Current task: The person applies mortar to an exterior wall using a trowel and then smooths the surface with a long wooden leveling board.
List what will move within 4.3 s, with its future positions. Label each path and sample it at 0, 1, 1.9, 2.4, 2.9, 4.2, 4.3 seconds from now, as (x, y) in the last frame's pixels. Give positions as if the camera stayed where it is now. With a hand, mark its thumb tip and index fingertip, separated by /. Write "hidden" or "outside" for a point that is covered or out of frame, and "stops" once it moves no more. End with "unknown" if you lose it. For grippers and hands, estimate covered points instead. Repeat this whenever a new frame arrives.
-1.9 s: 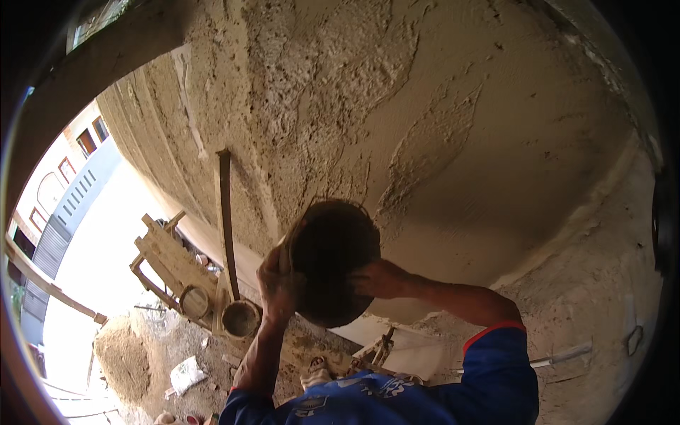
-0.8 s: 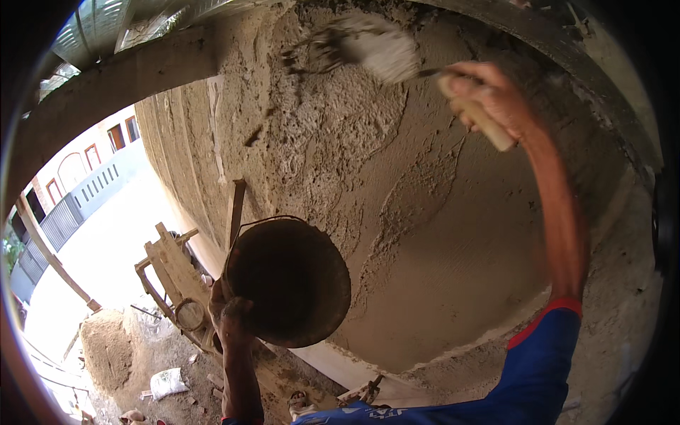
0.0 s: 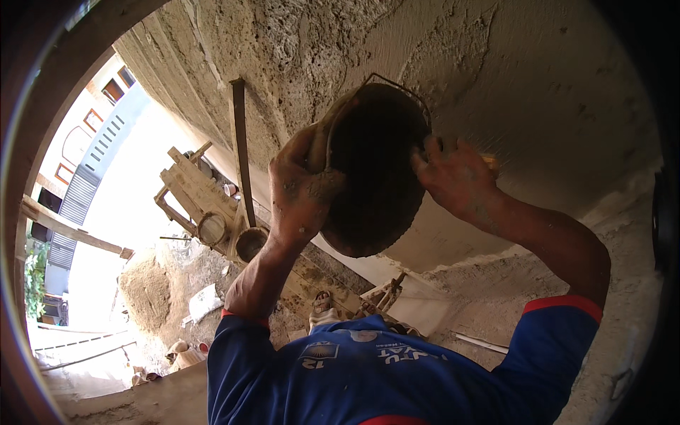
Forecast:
mortar bucket with wire handle: (372, 170) (335, 183) (355, 189) (317, 184) (320, 179) (360, 186) (359, 186)
trowel with wooden handle: (433, 152) (439, 108) (415, 214) hidden hidden (429, 166) (431, 163)
left hand: (342, 176)/(338, 132) (273, 195)/(273, 158) (313, 203)/(309, 164) (274, 210)/(271, 170) (285, 200)/(277, 161) (307, 208)/(300, 165) (306, 209)/(298, 165)
right hand: (441, 169)/(433, 160) (540, 140)/(521, 68) (454, 227)/(451, 211) (362, 212)/(351, 195) (379, 220)/(364, 203) (475, 199)/(470, 159) (485, 198)/(480, 155)

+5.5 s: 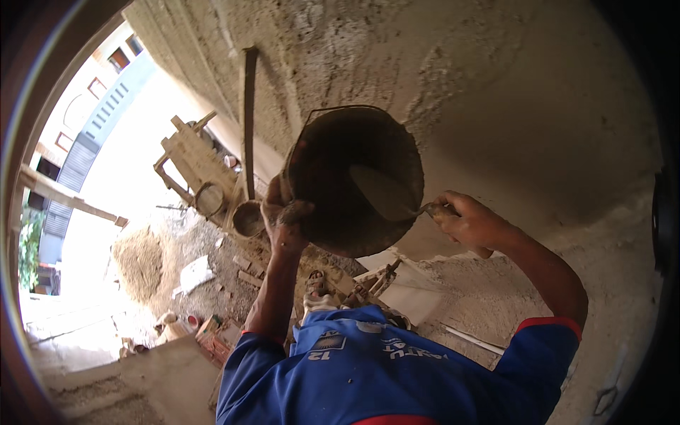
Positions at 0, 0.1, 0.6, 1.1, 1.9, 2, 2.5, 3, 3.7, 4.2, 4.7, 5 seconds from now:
mortar bucket with wire handle: (354, 181) (337, 180) (302, 165) (310, 165) (363, 174) (367, 177) (447, 210) (493, 222) (511, 257) (483, 246) (435, 218) (426, 206)
trowel with wooden handle: (410, 209) (390, 207) hidden hidden hidden hidden hidden (486, 234) (605, 273) (610, 255) (452, 221) hidden
left hand: (305, 200)/(294, 175) (294, 205)/(284, 175) (263, 185)/(261, 153) (274, 174)/(280, 149) (329, 189)/(328, 156) (335, 192)/(335, 154) (426, 222)/(435, 170) (464, 218)/(465, 179) (481, 244)/(491, 206) (447, 245)/(456, 202) (396, 230)/(394, 185) (383, 214)/(384, 170)
right hand: (438, 227)/(434, 209) (416, 225)/(408, 212) (357, 209)/(343, 195) (370, 202)/(354, 182) (401, 230)/(391, 201) (415, 223)/(411, 199) (462, 236)/(459, 226) (503, 261)/(504, 237) (628, 292)/(630, 257) (603, 267)/(606, 240) (465, 244)/(459, 223) (466, 238)/(454, 226)

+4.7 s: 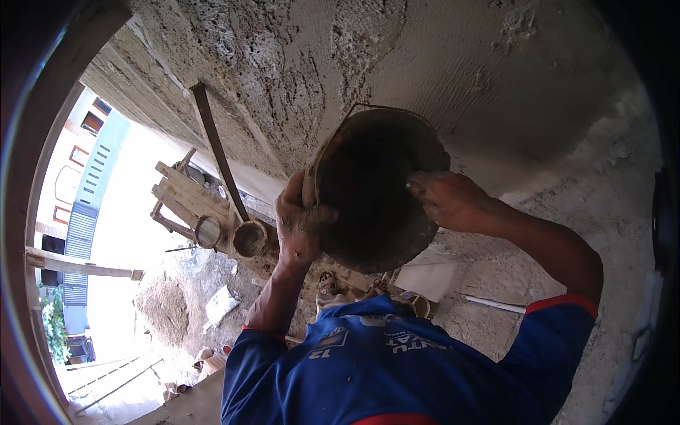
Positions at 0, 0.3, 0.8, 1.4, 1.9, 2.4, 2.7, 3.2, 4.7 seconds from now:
mortar bucket with wire handle: (377, 189) (367, 181) (362, 167) (387, 175) (376, 167) (386, 169) (377, 187) (333, 208) (297, 260)
trowel with wooden handle: (412, 187) hidden hidden hidden (439, 157) (570, 158) hidden (398, 203) (257, 230)
left hand: (335, 212)/(328, 168) (317, 200)/(313, 157) (328, 189)/(315, 145) (364, 197)/(361, 136) (322, 180)/(319, 137) (340, 189)/(336, 130) (324, 214)/(321, 163) (295, 228)/(286, 218) (294, 275)/(288, 275)
right hand: (433, 207)/(421, 187) (432, 201)/(416, 192) (429, 169)/(414, 150) (408, 197)/(396, 181) (511, 207)/(511, 165) unknown

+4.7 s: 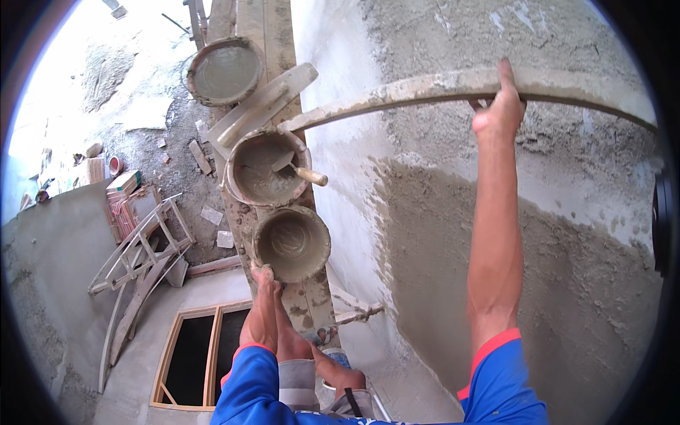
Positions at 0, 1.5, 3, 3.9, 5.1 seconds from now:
long wooden leveling board: (467, 85) (433, 409) (366, 253) (385, 245) (410, 264)
left hand: (271, 265)/(263, 254) (402, 345)/(393, 342) (351, 199)/(346, 198) (365, 176)/(362, 177) (379, 154)/(382, 160)
right hand: (498, 66)/(510, 78) outside (374, 296)/(369, 291) (383, 289)/(380, 281) (403, 295)/(401, 290)

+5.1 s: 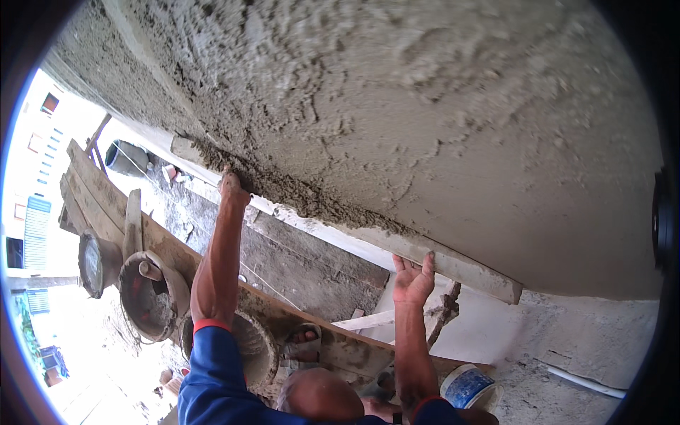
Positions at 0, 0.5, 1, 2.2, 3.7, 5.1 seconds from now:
long wooden leveling board: (345, 223) (377, 228) (471, 258) outside (372, 273) (334, 220)
left hand: (228, 168)/(240, 167) (251, 159)/(262, 162) (332, 197)/(347, 193) (230, 410)/(268, 382) (319, 245)/(315, 247) (263, 183)/(265, 189)
right hand: (433, 256)/(431, 248) (494, 274)/(484, 263) (594, 319)/(584, 308) unknown

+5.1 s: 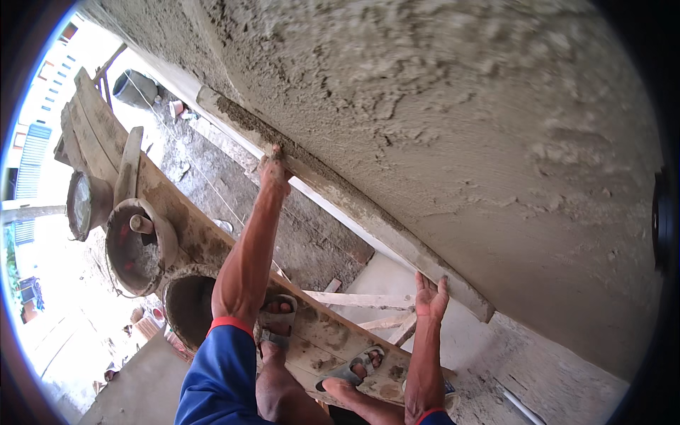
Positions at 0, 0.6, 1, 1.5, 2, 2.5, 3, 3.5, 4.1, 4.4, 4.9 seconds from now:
long wooden leveling board: (348, 202) (379, 209) (401, 222) (494, 262) (606, 281) hidden hidden hidden hidden hidden (456, 379)
left hand: (283, 146)/(283, 151) (326, 157)/(315, 165) (314, 137)/(304, 149) (487, 190)/(436, 198) unknown
right hand: (449, 281)/(442, 271) (501, 316)/(492, 306) (514, 320)/(504, 308) (571, 363)/(563, 352) (607, 387)/(604, 375) unknown

